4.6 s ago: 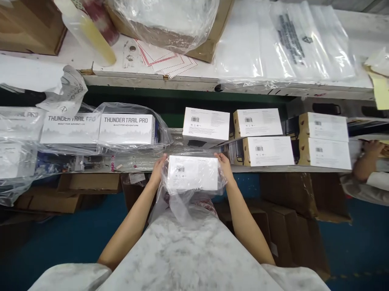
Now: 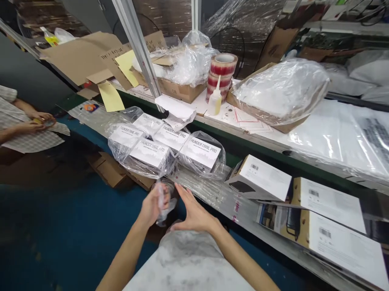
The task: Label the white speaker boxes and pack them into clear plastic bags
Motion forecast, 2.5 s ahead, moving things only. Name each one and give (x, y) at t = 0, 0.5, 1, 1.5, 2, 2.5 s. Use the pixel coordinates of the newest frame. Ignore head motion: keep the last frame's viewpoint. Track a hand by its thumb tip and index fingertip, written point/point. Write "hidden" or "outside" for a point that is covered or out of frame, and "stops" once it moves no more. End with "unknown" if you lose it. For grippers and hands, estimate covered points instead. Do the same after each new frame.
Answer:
clear plastic bag: (164, 204) (233, 213) (281, 221) (283, 232) (270, 229) (251, 200)
left hand: (161, 190)/(161, 188) (231, 176)/(223, 180) (300, 186)/(282, 181) (261, 214)/(246, 213) (246, 204)/(235, 206) (244, 159)/(239, 158)
right hand: (172, 227)/(175, 185) (250, 200)/(245, 209) (317, 231)/(305, 222) (350, 243)/(327, 240) (346, 231)/(323, 245) (288, 201)/(286, 203)

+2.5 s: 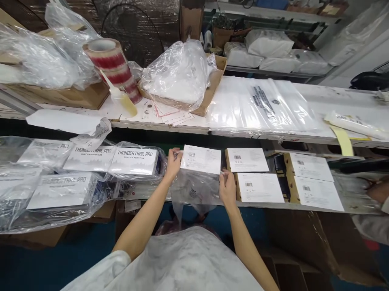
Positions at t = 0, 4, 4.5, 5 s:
white speaker box: (201, 164) (129, 239) (104, 200) (118, 193)
white speaker box: (258, 188) (258, 188) (258, 188) (246, 186)
clear plastic bag: (196, 188) (127, 244) (101, 210) (127, 202)
right hand: (221, 174)/(222, 175) (153, 232)/(153, 225) (127, 247)/(131, 229) (280, 192)/(270, 188)

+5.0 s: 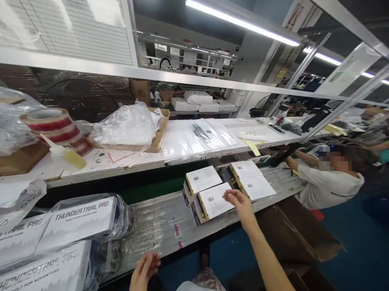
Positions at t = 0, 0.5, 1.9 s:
white speaker box: (214, 202) (210, 206) (246, 176)
clear plastic bag: hidden (204, 136) (264, 198)
left hand: (160, 239)/(160, 243) (181, 144)/(181, 144) (241, 192)/(253, 192)
right hand: (225, 194)/(222, 194) (223, 196)/(220, 184) (253, 198)/(245, 195)

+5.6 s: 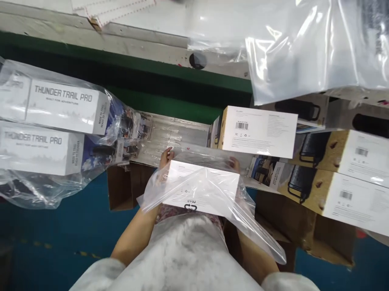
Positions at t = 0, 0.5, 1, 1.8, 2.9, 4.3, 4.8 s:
clear plastic bag: hidden hidden hidden outside outside hidden (267, 278)

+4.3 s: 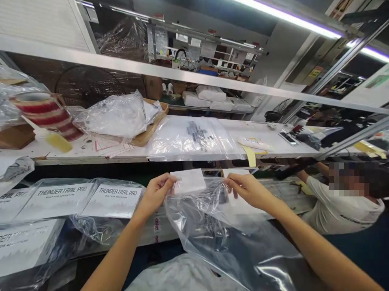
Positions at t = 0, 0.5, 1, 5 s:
white speaker box: (188, 183) (188, 183) (188, 183) (116, 273)
clear plastic bag: (225, 234) (198, 247) (191, 209) (113, 280)
left hand: (176, 177)/(176, 187) (171, 215)/(169, 228) (169, 172)/(168, 176) (57, 287)/(79, 275)
right hand: (222, 183)/(228, 193) (221, 194)/(223, 206) (205, 174)/(210, 182) unknown

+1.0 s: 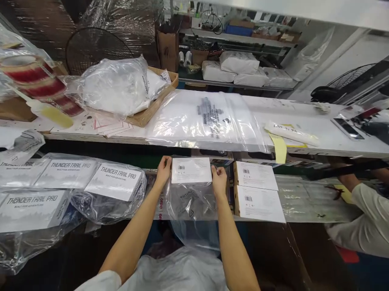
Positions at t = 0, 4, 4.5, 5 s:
white speaker box: (114, 184) (114, 184) (122, 182) (107, 180)
white speaker box: (191, 176) (111, 248) (99, 230) (91, 218)
clear plastic bag: (111, 195) (111, 195) (119, 185) (106, 183)
clear plastic bag: (191, 202) (107, 256) (97, 240) (90, 229)
left hand: (172, 158)/(171, 163) (59, 252)/(85, 241) unknown

